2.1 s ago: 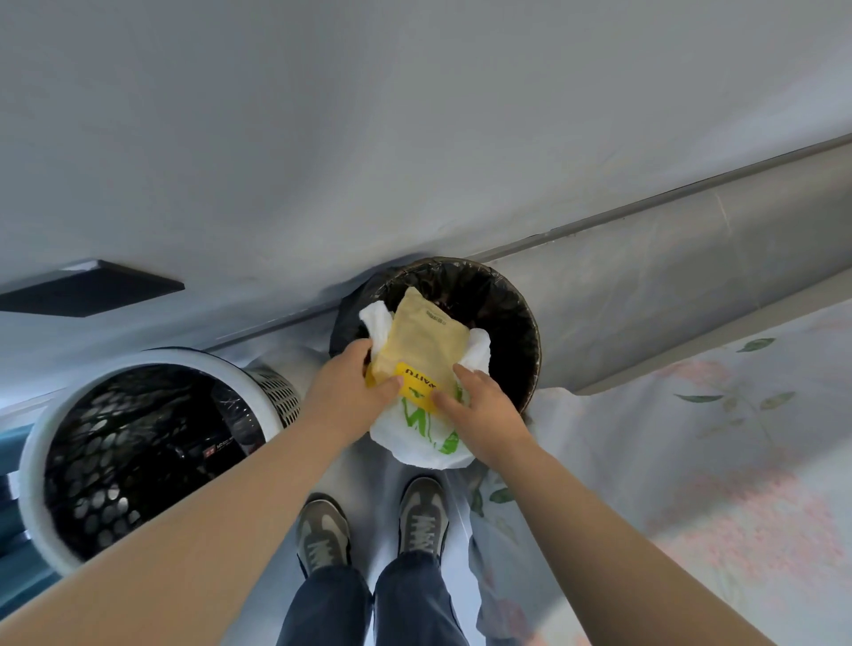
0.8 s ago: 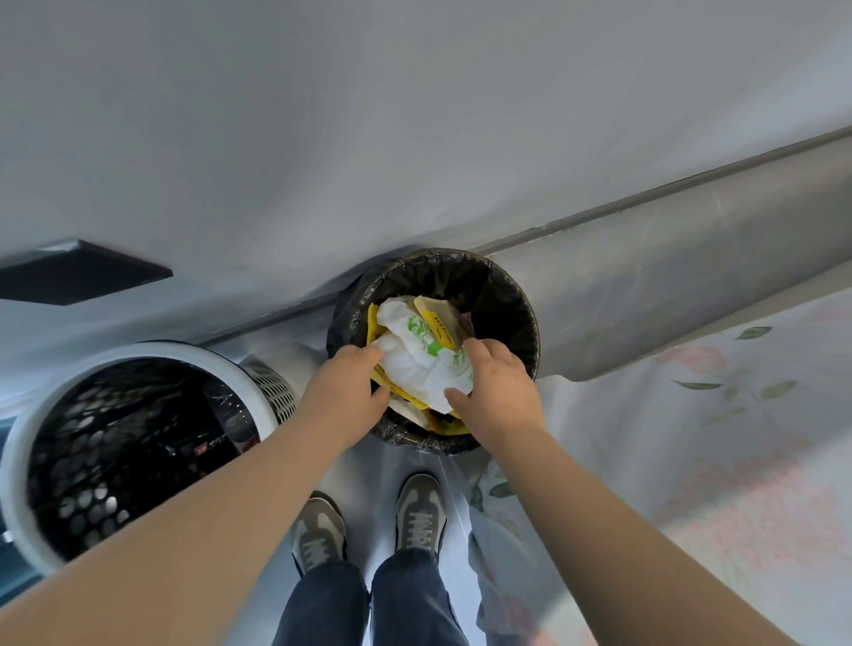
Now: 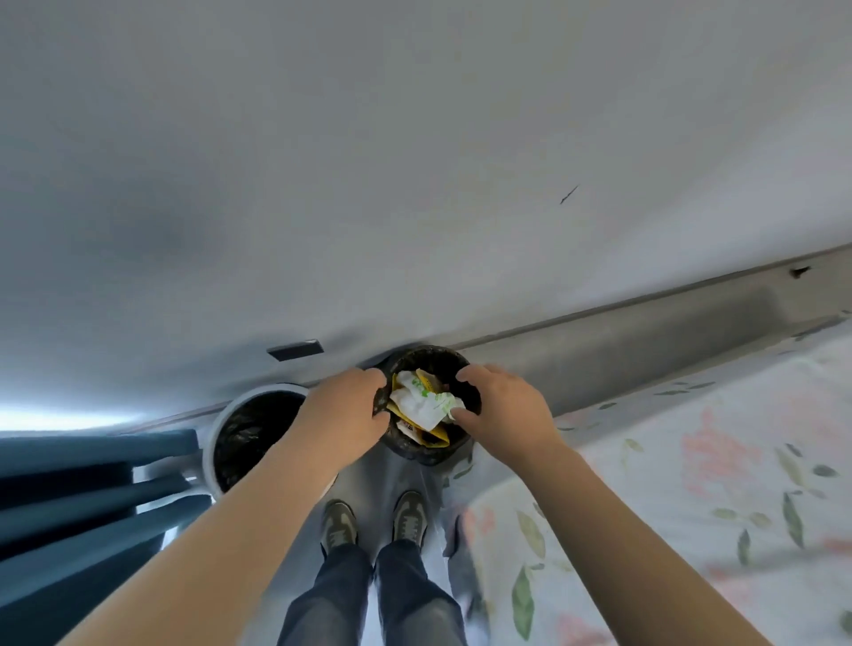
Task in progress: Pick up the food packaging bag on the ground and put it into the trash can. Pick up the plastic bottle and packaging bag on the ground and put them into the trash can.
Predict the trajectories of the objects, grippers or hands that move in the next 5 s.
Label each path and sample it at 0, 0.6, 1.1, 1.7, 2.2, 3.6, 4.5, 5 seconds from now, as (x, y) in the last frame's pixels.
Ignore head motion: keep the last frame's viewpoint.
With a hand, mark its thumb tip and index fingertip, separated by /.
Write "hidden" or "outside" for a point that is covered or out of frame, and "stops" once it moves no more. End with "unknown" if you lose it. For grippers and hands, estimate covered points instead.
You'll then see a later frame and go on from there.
left hand: (389, 405)/(386, 377) (90, 427)/(93, 324) unknown
right hand: (454, 403)/(455, 374) (244, 362)/(216, 253) unknown

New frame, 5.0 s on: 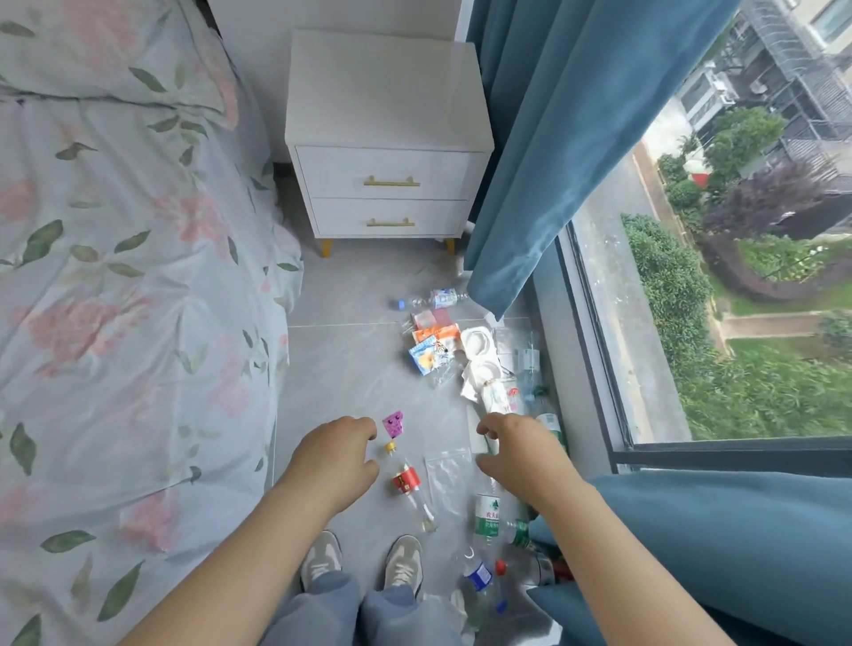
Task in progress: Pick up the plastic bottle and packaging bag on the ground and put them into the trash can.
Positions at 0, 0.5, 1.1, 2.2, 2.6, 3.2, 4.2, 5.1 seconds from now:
clear plastic bottle with red label and yellow cap: (413, 489) (413, 489) (413, 489) (407, 479) (397, 444) (408, 440) stops
bunch of clear and white plastic packaging bags: (451, 480) (451, 480) (451, 480) (451, 480) (439, 474) (486, 433) (497, 408) (499, 434)
left hand: (375, 448)/(377, 424) (375, 424)/(376, 410) (377, 439)/(380, 429) (393, 480)/(398, 460) (389, 457)/(382, 441) (400, 455)/(391, 438) stops
right hand: (480, 450)/(476, 420) (429, 427)/(430, 410) (415, 449)/(418, 433) (455, 478)/(463, 461) (449, 472)/(467, 447) (500, 421)/(505, 413) (489, 411)/(510, 393) (500, 441)/(503, 426)

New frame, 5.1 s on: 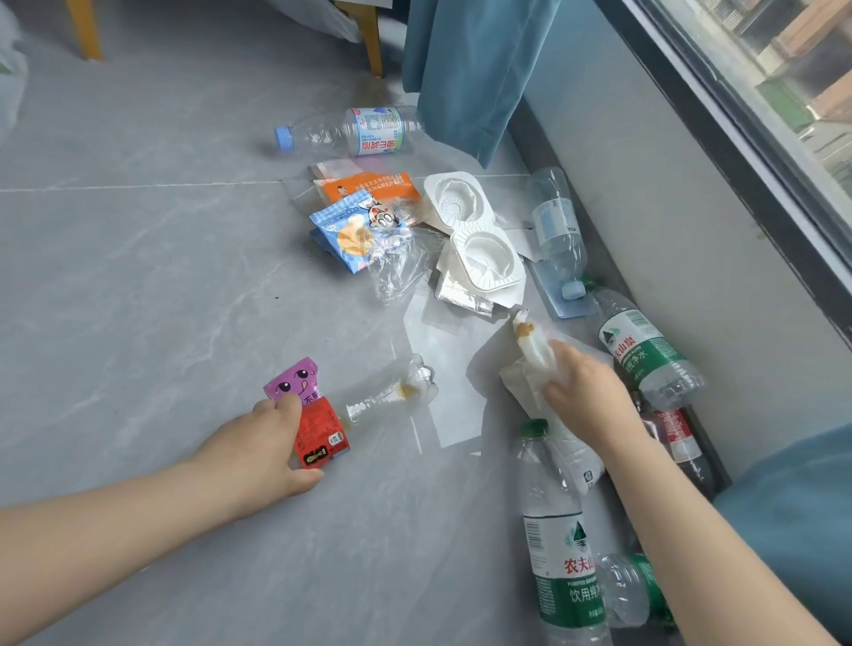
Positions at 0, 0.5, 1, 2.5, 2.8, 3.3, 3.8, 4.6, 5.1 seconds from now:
clear plastic bottle with red label and yellow cap: (342, 420) (342, 420) (341, 418) (340, 420) (340, 421) (303, 408) (200, 278) hidden hidden
bunch of clear and white plastic packaging bags: (543, 370) (537, 362) (543, 364) (480, 376) (474, 374) (449, 348) hidden hidden hidden
left hand: (328, 461)/(295, 423) (328, 460)/(295, 422) (330, 459)/(295, 421) (328, 461)/(295, 421) (330, 459)/(295, 423) (302, 454)/(257, 428) (231, 334)/(169, 334) unknown
right hand: (554, 381)/(550, 351) (510, 400)/(539, 370) (522, 406)/(538, 370) (460, 407)/(511, 328) (479, 409)/(497, 352) (489, 368)/(500, 371) (451, 268)/(485, 267) unknown

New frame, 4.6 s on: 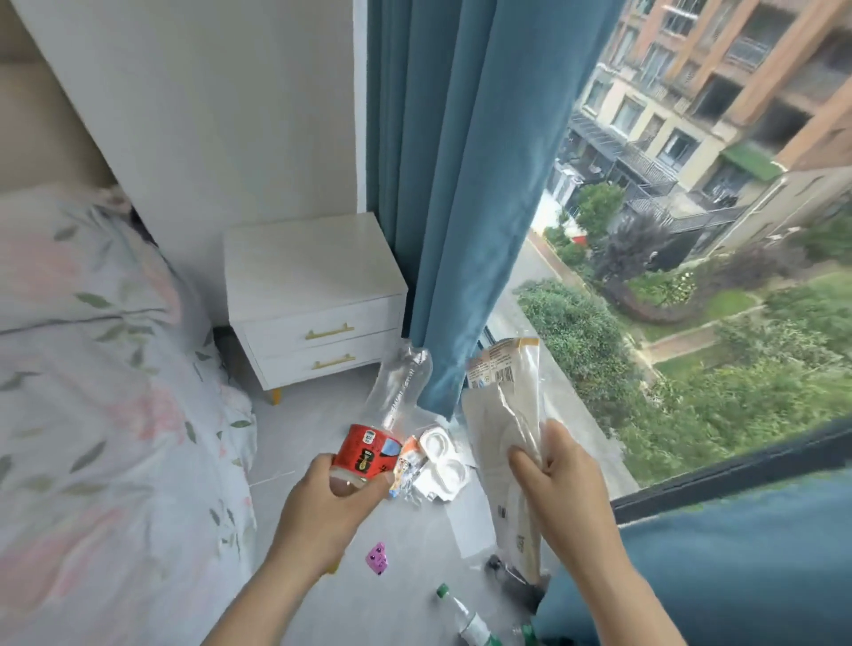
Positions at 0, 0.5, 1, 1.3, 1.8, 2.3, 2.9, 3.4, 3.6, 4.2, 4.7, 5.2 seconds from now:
clear plastic bottle with red label and yellow cap: (377, 433) (539, 288) (743, 190) (831, 192) outside hidden hidden hidden hidden hidden hidden outside
bunch of clear and white plastic packaging bags: (509, 440) outside hidden hidden hidden hidden hidden hidden hidden hidden hidden hidden
left hand: (392, 476)/(363, 474) outside/(737, 298) unknown
right hand: (518, 444)/(544, 468) outside unknown

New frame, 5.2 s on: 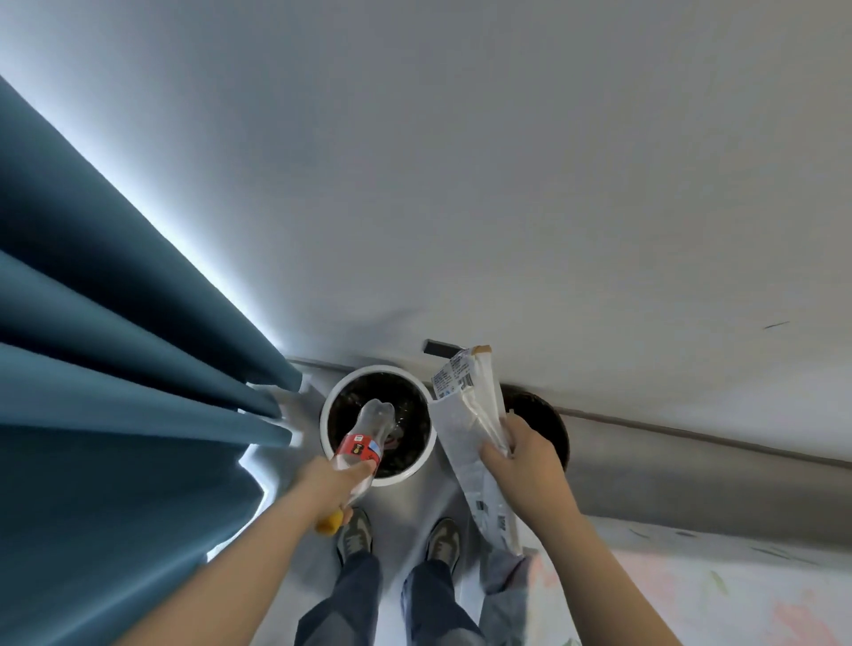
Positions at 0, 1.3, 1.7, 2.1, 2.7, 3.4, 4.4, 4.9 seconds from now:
clear plastic bottle with red label and yellow cap: (362, 449) (386, 436) stops
bunch of clear and white plastic packaging bags: (475, 440) (549, 442) (548, 430) (512, 438) (520, 442) (521, 439) (539, 493) (539, 493)
left hand: (371, 456)/(345, 473) (490, 456)/(484, 442) (503, 446)/(500, 435) (481, 450)/(481, 433) (478, 449)/(479, 431) (486, 445)/(484, 433) (428, 425)/(425, 399) (245, 411)/(235, 392)
right hand: (485, 438)/(486, 437) (569, 459)/(570, 453) (567, 446)/(566, 438) (529, 451)/(528, 444) (514, 467)/(535, 434) (526, 454)/(527, 443) (513, 418)/(499, 386) (347, 364)/(308, 321)

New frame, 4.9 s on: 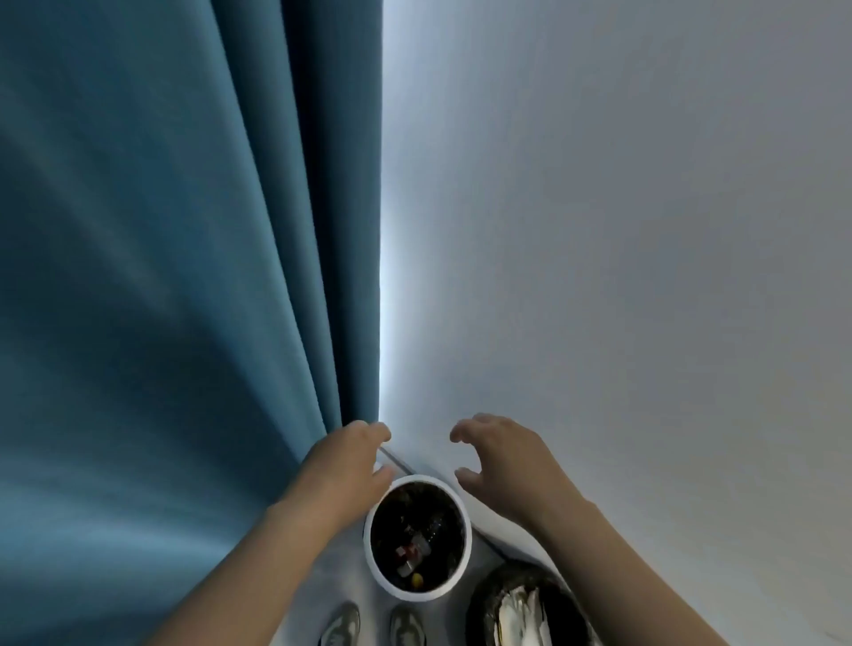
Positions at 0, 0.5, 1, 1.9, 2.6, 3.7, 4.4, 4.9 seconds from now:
left hand: (393, 454)/(388, 441) (233, 561)/(214, 537) outside unknown
right hand: (453, 455)/(441, 423) (296, 513)/(267, 494) outside unknown

